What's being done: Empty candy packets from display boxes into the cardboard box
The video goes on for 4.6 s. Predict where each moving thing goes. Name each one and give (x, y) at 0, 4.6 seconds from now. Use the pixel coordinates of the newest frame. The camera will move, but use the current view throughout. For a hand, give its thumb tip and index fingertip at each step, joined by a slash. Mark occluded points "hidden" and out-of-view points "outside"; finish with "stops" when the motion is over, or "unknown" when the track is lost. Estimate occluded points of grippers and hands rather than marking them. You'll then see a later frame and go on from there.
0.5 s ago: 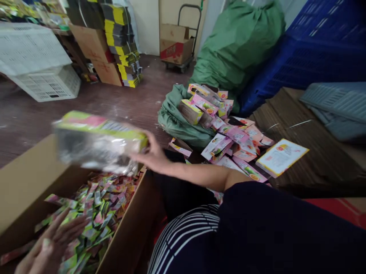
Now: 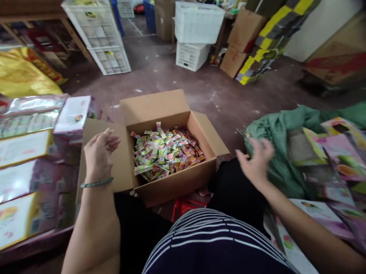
pink passion fruit display box: (75, 116) (28, 138)
left hand: (113, 132)/(113, 132) (84, 152)/(78, 150)
right hand: (239, 153)/(251, 141) (78, 126)/(90, 128)

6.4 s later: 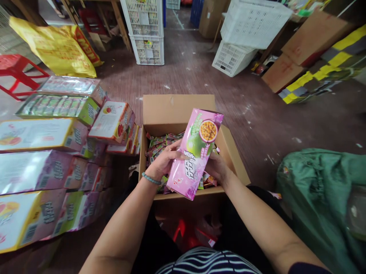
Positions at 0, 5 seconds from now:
pink passion fruit display box: (194, 154) (192, 129)
left hand: (185, 160)/(193, 142) (151, 129)/(154, 128)
right hand: (204, 153)/(195, 149) (210, 142)/(216, 124)

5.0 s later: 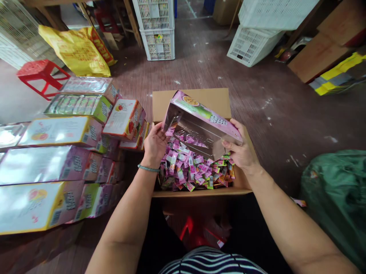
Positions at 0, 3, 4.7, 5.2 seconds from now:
orange grapefruit display box: (124, 119) (108, 127) (199, 164) (202, 185)
left hand: (159, 125)/(162, 125) (100, 146)/(93, 142) (201, 165)/(202, 152) (199, 152)/(197, 150)

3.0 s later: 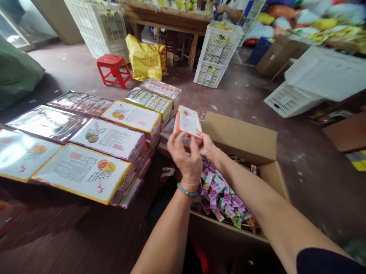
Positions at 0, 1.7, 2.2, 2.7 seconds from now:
orange grapefruit display box: (188, 124) (247, 190) (265, 216) (245, 177)
left hand: (190, 139)/(184, 133) (259, 193)/(253, 179) (266, 179)/(257, 176) (247, 147)/(247, 150)

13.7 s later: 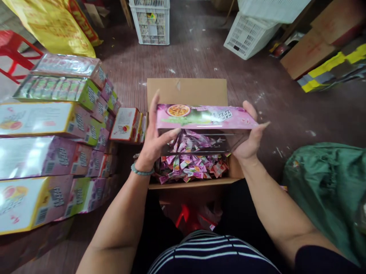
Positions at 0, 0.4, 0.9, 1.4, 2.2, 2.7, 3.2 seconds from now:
pink passion fruit display box: (205, 128) (186, 112) (194, 120) (142, 92) hidden hidden hidden
left hand: (180, 138)/(161, 91) (146, 112)/(145, 101) (151, 113)/(155, 108) (102, 110)/(111, 101) unknown
right hand: (266, 125)/(242, 105) (240, 117)/(222, 121) unknown

